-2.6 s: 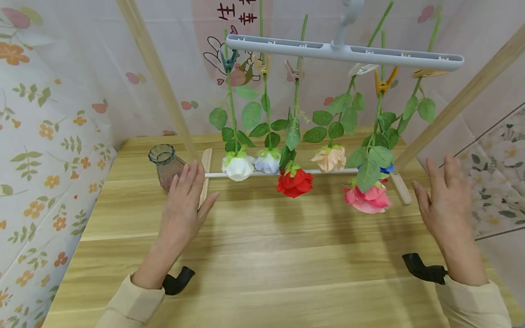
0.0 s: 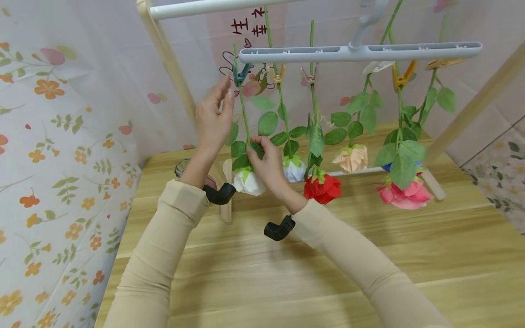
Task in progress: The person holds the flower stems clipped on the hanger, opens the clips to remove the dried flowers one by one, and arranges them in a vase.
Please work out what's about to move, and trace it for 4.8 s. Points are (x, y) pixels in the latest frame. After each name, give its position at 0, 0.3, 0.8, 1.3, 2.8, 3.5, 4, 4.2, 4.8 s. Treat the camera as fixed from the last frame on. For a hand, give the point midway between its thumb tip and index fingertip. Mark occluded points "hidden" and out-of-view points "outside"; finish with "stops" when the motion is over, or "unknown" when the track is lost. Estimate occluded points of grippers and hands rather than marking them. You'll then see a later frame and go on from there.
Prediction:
white rose: (248, 151) (258, 161) (269, 161) (275, 163) (280, 165) (281, 167) (283, 176) (284, 184) (196, 153)
pale blue rose: (289, 138) (289, 138) (289, 138) (289, 138) (289, 138) (289, 138) (289, 138) (289, 138) (284, 149)
pale blue-gray clip hanger: (359, 54) (354, 53) (356, 53) (354, 48) (353, 53) (339, 55) stops
teal clothespin: (240, 75) (241, 86) (245, 89) (250, 96) (244, 91) (250, 96) stops
left hand: (232, 82) (236, 69) (247, 83) (253, 93) (248, 83) (239, 120) (244, 156) (236, 162) (182, 159)
right hand: (251, 143) (260, 155) (272, 158) (278, 160) (285, 165) (289, 168) (293, 171) (307, 154) (295, 141)

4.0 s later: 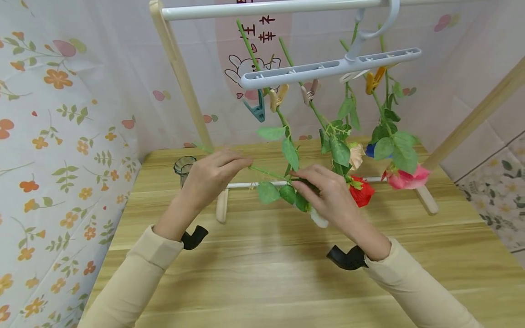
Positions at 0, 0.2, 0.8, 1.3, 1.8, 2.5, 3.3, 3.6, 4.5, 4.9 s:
white rose: (287, 184) (288, 192) (199, 158) (108, 97) (150, 119) (158, 129) (162, 132) stops
pale blue rose: (289, 146) (289, 146) (288, 156) (281, 155) (284, 157) (286, 157) (287, 159) (284, 159) (278, 155) (275, 154)
pale yellow clothespin: (277, 97) (277, 97) (277, 97) (277, 97) (277, 97) (277, 97) (277, 97) (277, 97) (275, 86) (273, 85)
left hand: (248, 163) (239, 169) (185, 165) (158, 139) (175, 155) (180, 163) (173, 163) unknown
right hand: (297, 180) (311, 163) (298, 150) (287, 154) (288, 160) (290, 160) (289, 160) (287, 159) (277, 154) (276, 153)

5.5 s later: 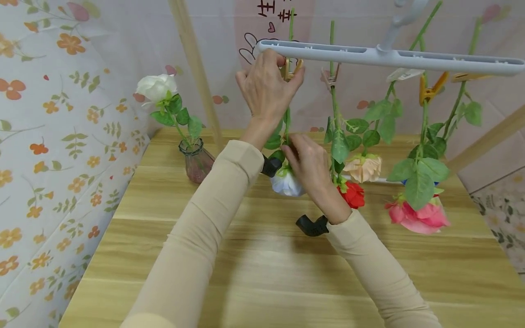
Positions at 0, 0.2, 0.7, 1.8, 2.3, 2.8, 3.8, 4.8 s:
pale blue rose: (285, 148) (287, 148) (288, 153) (291, 169) (284, 186) (136, 79) (137, 96) (161, 96)
red rose: (338, 149) (338, 149) (338, 149) (338, 149) (338, 149) (327, 154) (324, 151) (324, 149)
pale yellow clothespin: (292, 70) (294, 70) (295, 71) (291, 84) stops
left hand: (295, 64) (295, 66) (298, 69) (274, 137) (251, 158) (176, 118) (168, 129) (234, 132)
right hand: (288, 147) (288, 148) (289, 153) (295, 170) (347, 135) (333, 142) (332, 144) (326, 142)

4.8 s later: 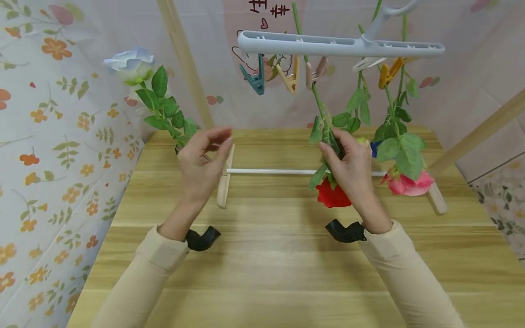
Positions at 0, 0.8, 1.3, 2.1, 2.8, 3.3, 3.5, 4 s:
red rose: (328, 146) (325, 144) (324, 142) (330, 145) (335, 147) (339, 150) (345, 151) hidden
pale pink clothespin: (314, 73) (316, 68) (320, 66) (326, 64) (329, 65) (325, 61) (335, 76) (335, 76)
left hand: (231, 132) (318, 67) (325, 61) (325, 57) (324, 56) (323, 56) (317, 77) unknown
right hand: (325, 138) (316, 135) (314, 134) (319, 138) (324, 136) (328, 143) (333, 145) unknown

